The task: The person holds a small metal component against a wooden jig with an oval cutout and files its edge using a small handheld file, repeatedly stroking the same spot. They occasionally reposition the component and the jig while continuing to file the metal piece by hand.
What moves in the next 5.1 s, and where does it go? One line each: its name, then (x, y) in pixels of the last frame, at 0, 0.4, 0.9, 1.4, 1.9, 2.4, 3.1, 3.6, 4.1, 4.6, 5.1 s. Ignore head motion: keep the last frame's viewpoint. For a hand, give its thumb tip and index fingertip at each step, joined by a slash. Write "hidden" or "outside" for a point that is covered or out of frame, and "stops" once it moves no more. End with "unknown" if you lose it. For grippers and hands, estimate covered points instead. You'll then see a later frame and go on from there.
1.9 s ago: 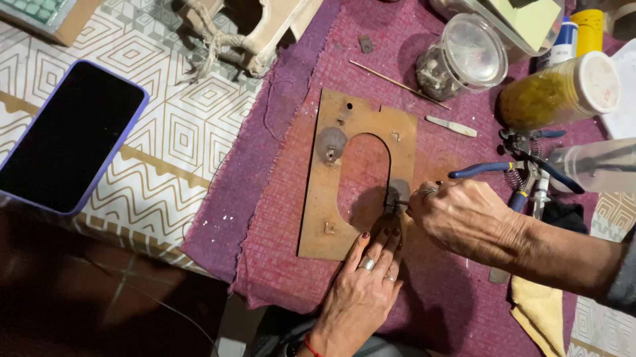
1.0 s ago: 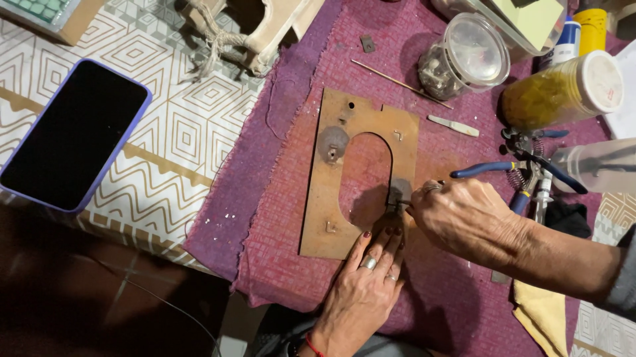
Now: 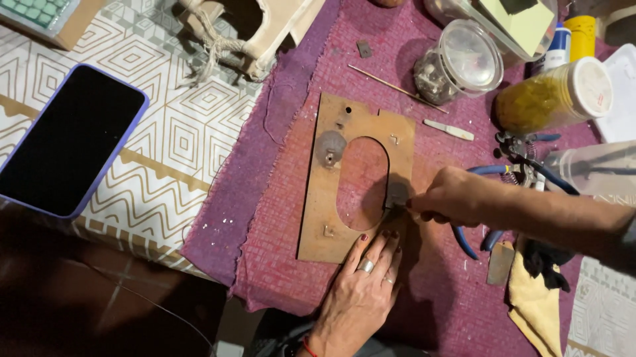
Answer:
stubby black and blue screwdriver: (419, 201) (423, 198) (419, 197) (421, 202) (418, 202) (420, 200) (419, 200) (415, 202) (414, 203) (411, 204) (406, 208)
left hand: (398, 280)/(399, 244) (397, 282)/(397, 249) (398, 299)/(399, 288) (338, 292)/(333, 266) (347, 288)/(342, 270) (392, 319)/(391, 272) (390, 313)/(388, 277) (390, 306)/(393, 275) (386, 307)/(389, 276) stops
right hand: (415, 209)/(427, 225) (417, 206)/(430, 214) (415, 206)/(438, 208) (415, 207)/(443, 210) (415, 209)/(441, 208) (415, 208)/(439, 210) (416, 210)/(436, 221) (411, 208)/(439, 212) (412, 210)/(438, 211) (414, 206)/(437, 210) (413, 207)/(423, 212)

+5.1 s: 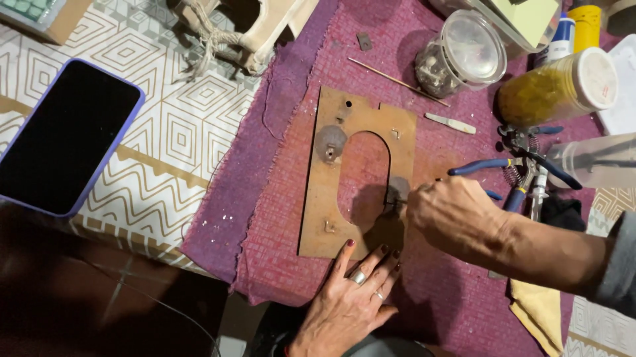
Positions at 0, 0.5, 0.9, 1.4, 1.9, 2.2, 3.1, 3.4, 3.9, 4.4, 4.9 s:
wooden jig with oval cutout: (359, 174) (359, 174) (363, 194) (371, 195) (376, 206) (394, 208) (375, 201) (362, 198) (356, 185) (362, 182) (366, 180)
stubby black and blue screwdriver: (414, 203) (464, 225) (484, 215) (502, 220) (502, 219) (493, 218) (475, 220) (447, 245) (453, 228) (459, 229) (447, 227)
left hand: (396, 306)/(394, 271) (395, 303)/(399, 268) (420, 268)/(403, 231) (411, 265)/(412, 240) (377, 297)/(384, 269) (365, 306)/(380, 287) (301, 274)/(339, 248) (324, 276)/(315, 186) (321, 261)/(327, 213) (338, 256)/(345, 210) (329, 269)/(344, 234)
right hand: (422, 203)/(433, 207) (445, 226)/(466, 226) (457, 212)/(476, 207) (468, 217)/(483, 215) (463, 218)/(478, 216) (455, 219)/(468, 217) (440, 223)/(456, 220) (406, 257)/(425, 248) (411, 219)/(433, 219) (417, 232)/(421, 224) (408, 228)/(416, 219)

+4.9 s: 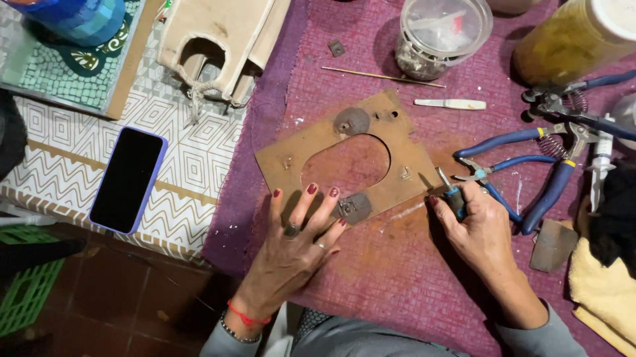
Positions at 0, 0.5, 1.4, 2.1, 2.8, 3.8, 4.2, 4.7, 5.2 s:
stubby black and blue screwdriver: (454, 199) (450, 208) (453, 223) (448, 220) stops
small flat metal file: (450, 104) (450, 104) (450, 104) (414, 163) (378, 221) (373, 224) stops
left hand: (338, 247)/(343, 216) (359, 272)/(349, 218) (373, 272)/(347, 214) (319, 235)/(290, 201) (328, 235)/(298, 194) stops
right hand: (436, 205)/(447, 194) (432, 212)/(439, 206) (438, 231)/(444, 211) (448, 166)/(448, 141) (393, 238)/(387, 217) (387, 244)/(381, 221) (383, 258)/(381, 220) (394, 252)/(379, 217) (392, 247)/(375, 219)

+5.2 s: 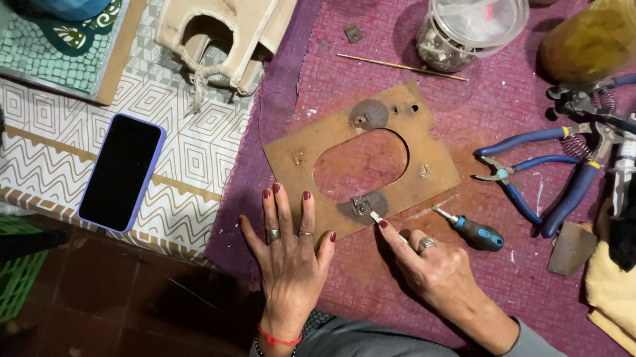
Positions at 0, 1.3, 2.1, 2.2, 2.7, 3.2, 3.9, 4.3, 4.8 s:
right hand: (401, 249)/(385, 220) (390, 250)/(377, 221) (386, 253)/(382, 218) (393, 241)/(387, 218) (397, 251)/(386, 221) (391, 246)/(380, 219) (392, 253)/(383, 219) (392, 250)/(384, 218) (387, 254)/(379, 223)

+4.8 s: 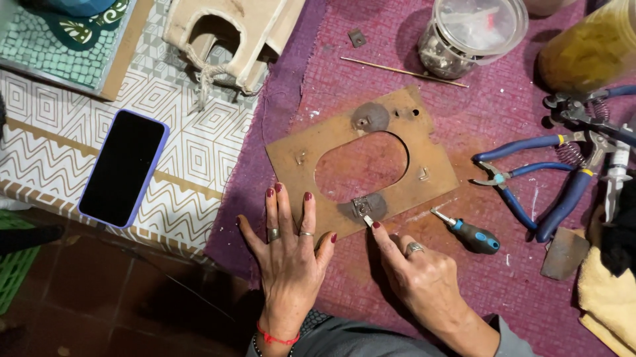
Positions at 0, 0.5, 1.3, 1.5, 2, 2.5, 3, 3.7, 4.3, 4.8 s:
right hand: (386, 255)/(378, 223) (381, 252)/(373, 220) (381, 255)/(374, 227) (379, 254)/(369, 224) (376, 250)/(367, 222) (371, 258)/(365, 223) (377, 253)/(370, 226) (375, 252)/(369, 222) (388, 256)/(373, 221) (395, 244)/(387, 223)

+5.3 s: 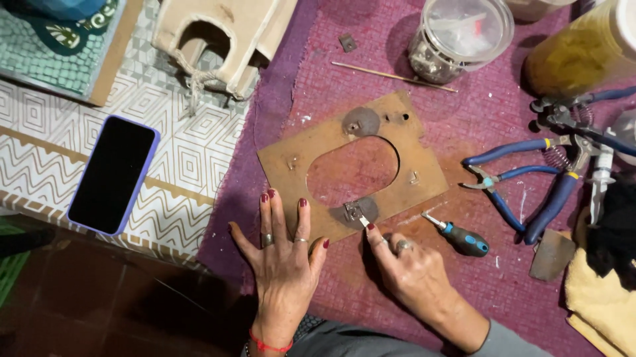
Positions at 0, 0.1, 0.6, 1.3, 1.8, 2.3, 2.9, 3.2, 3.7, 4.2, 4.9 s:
wooden jig with oval cutout: (353, 171) (353, 171) (353, 171) (353, 171) (353, 171) (353, 172) (351, 181) (342, 188) stops
stubby black and blue screwdriver: (460, 238) (460, 238) (460, 238) (460, 238) (460, 238) (462, 227) (469, 205) stops
small flat metal file: (368, 224) (366, 224) (369, 222) (378, 213) (370, 226) (422, 219) (384, 235) (352, 235) stops
left hand: (328, 241)/(304, 202) (328, 241)/(304, 201) (328, 241)/(303, 199) (326, 243)/(307, 202) (323, 244)/(304, 201) (342, 250)/(323, 200) (331, 254)/(330, 221) (302, 246)/(320, 196) (301, 184)/(278, 148) stops
right hand: (375, 247)/(372, 222) (373, 250)/(371, 222) (386, 255)/(376, 220) (399, 231)/(377, 206) (395, 260)/(379, 225) (453, 245)/(433, 217) (411, 261)/(396, 235) (372, 257)/(361, 237) (368, 253)/(360, 238) (361, 250)/(357, 237) (356, 248)/(353, 234)

